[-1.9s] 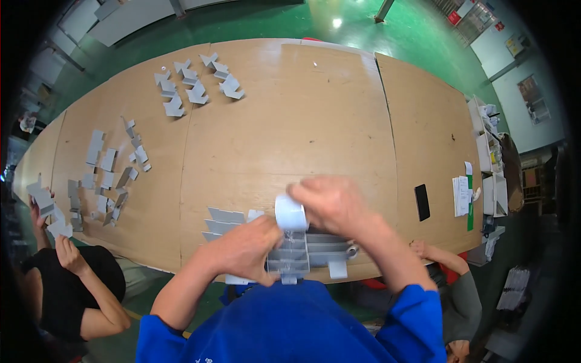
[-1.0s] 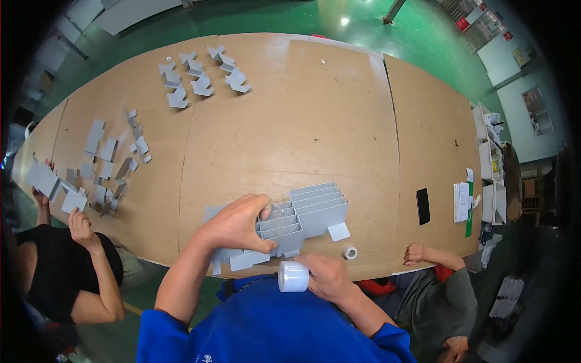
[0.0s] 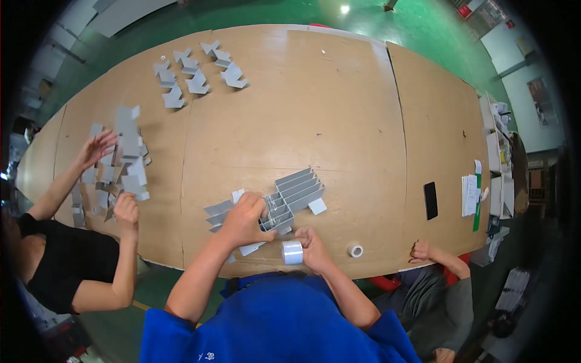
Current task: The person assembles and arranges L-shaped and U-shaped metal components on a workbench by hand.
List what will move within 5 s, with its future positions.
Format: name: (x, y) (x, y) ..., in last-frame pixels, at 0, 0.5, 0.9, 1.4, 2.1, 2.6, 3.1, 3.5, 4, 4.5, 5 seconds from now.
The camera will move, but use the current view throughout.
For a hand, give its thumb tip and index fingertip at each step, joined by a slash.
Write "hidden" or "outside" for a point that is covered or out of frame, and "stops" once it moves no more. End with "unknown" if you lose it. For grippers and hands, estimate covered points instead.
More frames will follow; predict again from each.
film-wrapped bundle of grey metal brackets: (272, 211) (277, 217) (277, 214) (278, 213) (347, 181) (373, 186) stops
wide roll of clear wrapping film: (292, 252) (292, 248) (286, 256) (309, 260) (300, 259) (301, 255) (317, 248) (320, 250) (309, 253) (305, 258) (305, 258)
grey stepped metal bracket: (132, 152) (132, 152) (132, 152) (132, 152) (132, 152) (132, 152) (132, 152) (132, 152) (158, 179) (140, 189) (153, 193)
left hand: (270, 233)/(261, 215) (284, 242)/(275, 225) (283, 237)/(275, 225) (287, 238)/(277, 221) (356, 200)/(350, 179) (376, 207)/(381, 183) (265, 244)/(260, 230) (221, 237)/(209, 231) (186, 204)/(193, 202) (208, 213)/(210, 212) (225, 223)/(234, 220)
right hand: (287, 248)/(293, 237) (289, 246)/(285, 239) (284, 250)/(279, 245) (312, 258)/(311, 252) (304, 258)/(309, 254) (305, 255)/(312, 246) (320, 249)/(325, 243) (323, 248)/(328, 240) (312, 253)/(319, 236) (311, 242)/(324, 228) (216, 207)/(227, 205)

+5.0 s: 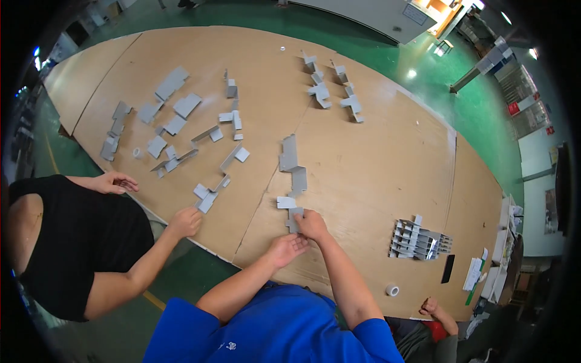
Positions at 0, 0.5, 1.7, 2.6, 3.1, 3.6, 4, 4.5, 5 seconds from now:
grey stepped metal bracket: (295, 180) (337, 209) (347, 220) (347, 219) (344, 216) (319, 201) (300, 165) (302, 155) (312, 172)
grey stepped metal bracket: (221, 179) (224, 180) (297, 200) (337, 218) (334, 215) (308, 205) (290, 179) (290, 178) (291, 190)
grey stepped metal bracket: (348, 93) (348, 93) (348, 93) (348, 93) (348, 93) (348, 93) (348, 93) (348, 89) (363, 141)
left hand: (295, 232)/(303, 233) (225, 213)/(219, 206) (280, 244)/(276, 242) (314, 264)/(313, 245) (324, 218)/(312, 213) (327, 197)/(323, 201) (307, 169)/(306, 171) (304, 167)/(302, 170) (302, 174)/(305, 179)
right hand: (294, 215)/(300, 217) (329, 243)/(329, 247) (332, 252)/(332, 255) (324, 250)/(324, 255) (321, 249)/(324, 251) (315, 241)/(318, 238) (331, 188)/(337, 191) (352, 115)/(365, 111) (353, 189)/(364, 176)

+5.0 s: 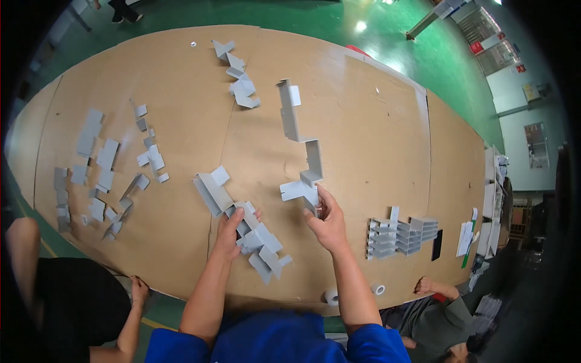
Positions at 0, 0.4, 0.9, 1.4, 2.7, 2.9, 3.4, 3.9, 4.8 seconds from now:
grey stepped metal bracket: (243, 218) (245, 234) (249, 235) (245, 239) (237, 242) (238, 242) (232, 238) (221, 243) (188, 251)
grey stepped metal bracket: (236, 221) (238, 237) (242, 238) (238, 242) (231, 245) (231, 245) (226, 241) (216, 247) (184, 256)
grey stepped metal bracket: (304, 150) (292, 178) (286, 197) (292, 198) (290, 193) (292, 190) (306, 184) (316, 119) (342, 127)
left hand: (240, 209)/(247, 206) (243, 221)/(250, 222) (247, 221)/(255, 223) (245, 225)/(249, 229) (234, 226)/(239, 228) (233, 226)/(238, 229) (238, 227)/(239, 230) (227, 234)/(228, 234) (191, 241)/(194, 244)
right hand: (304, 212)/(317, 186) (300, 233)/(312, 212) (295, 249)/(308, 225) (295, 244)/(299, 222) (295, 245)/(308, 222) (294, 245)/(305, 223) (306, 233)/(314, 218) (315, 152)/(321, 149) (351, 174)/(354, 178)

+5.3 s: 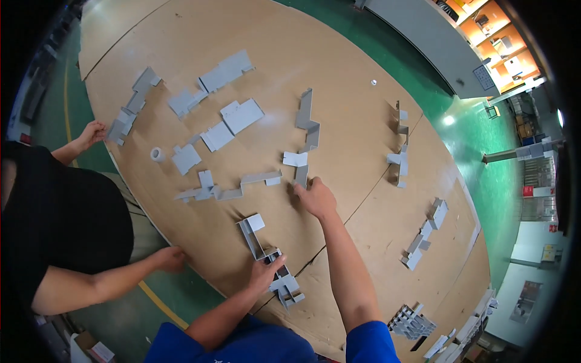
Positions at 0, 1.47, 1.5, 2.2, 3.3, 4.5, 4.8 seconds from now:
grey stepped metal bracket: (271, 258) (295, 268) (294, 268) (291, 266) (247, 266) (261, 264) (256, 260)
grey stepped metal bracket: (265, 260) (287, 266) (287, 267) (284, 265) (240, 270) (253, 264) (248, 259)
grey stepped metal bracket: (306, 141) (320, 283) (321, 283) (307, 276) (252, 265) (274, 272) (269, 267)
grey stepped metal bracket: (231, 188) (231, 188) (231, 188) (231, 188) (239, 189) (327, 298) (324, 296)
left hand: (284, 257)/(281, 259) (308, 266)/(303, 265) (308, 266)/(303, 264) (307, 259)/(302, 258) (246, 258)/(247, 253) (275, 252)/(274, 250) (266, 244)/(270, 247)
right hand: (299, 182)/(311, 189) (299, 314)/(299, 317) (299, 314)/(299, 316) (291, 309)/(295, 312) (272, 185)/(270, 181) (364, 306)/(380, 306) (326, 314)/(319, 312)

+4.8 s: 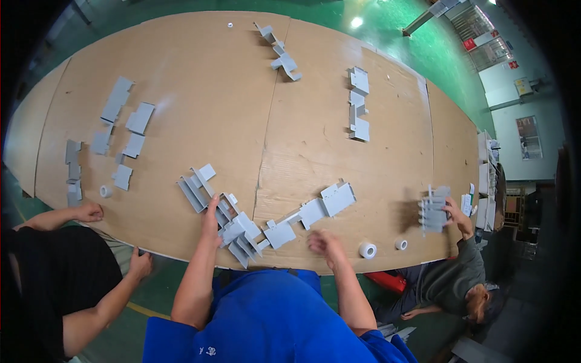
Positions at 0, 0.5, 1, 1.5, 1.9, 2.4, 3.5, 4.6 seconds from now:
grey stepped metal bracket: (218, 216) (225, 209) (237, 202) (235, 203) (237, 202) (235, 203) (220, 203) (216, 218)
grey stepped metal bracket: (212, 219) (218, 213) (230, 205) (228, 206) (230, 205) (229, 205) (214, 208) (212, 224)
grey stepped metal bracket: (226, 211) (233, 205) (246, 199) (245, 199) (247, 198) (243, 200) (227, 198) (222, 211)
grey stepped metal bracket: (307, 215) (317, 216) (273, 193) (268, 193) (260, 192) (251, 197) (233, 193) (228, 205)
grey stepped metal bracket: (133, 144) (133, 144) (133, 144) (133, 144) (133, 144) (133, 144) (133, 144) (251, 87)
left hand: (214, 195)/(225, 198) (228, 189)/(233, 195) (243, 185)/(243, 191) (237, 184)/(239, 190) (242, 185)/(244, 189) (242, 185)/(246, 189) (216, 184)/(219, 184) (207, 207)/(211, 205)
right hand: (320, 230)/(314, 234) (294, 236)/(288, 238) (278, 237)/(283, 240) (272, 236)/(278, 237) (269, 234)/(276, 235) (266, 235)/(272, 234) (275, 124)/(276, 133) (284, 76)/(284, 86)

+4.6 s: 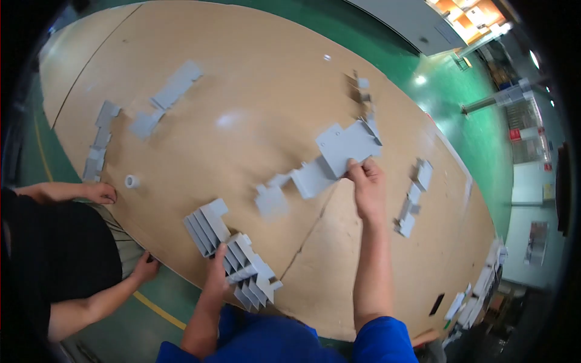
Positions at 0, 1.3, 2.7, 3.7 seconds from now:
grey stepped metal bracket: (228, 258) (251, 246) (285, 260) (312, 305)
grey stepped metal bracket: (221, 261) (243, 246) (275, 258) (302, 305)
grey stepped metal bracket: (236, 253) (260, 247) (295, 264) (322, 307)
grey stepped metal bracket: (243, 249) (270, 247) (304, 267) (332, 308)
grey stepped metal bracket: (315, 174) (289, 252) (316, 281) (349, 323)
left hand: (223, 246)/(227, 240) (263, 236)/(263, 235) (298, 268)/(297, 244) (326, 311)/(338, 303)
right hand: (353, 159)/(348, 169) (280, 295)/(282, 292) (297, 306)/(309, 288) (335, 320)/(359, 308)

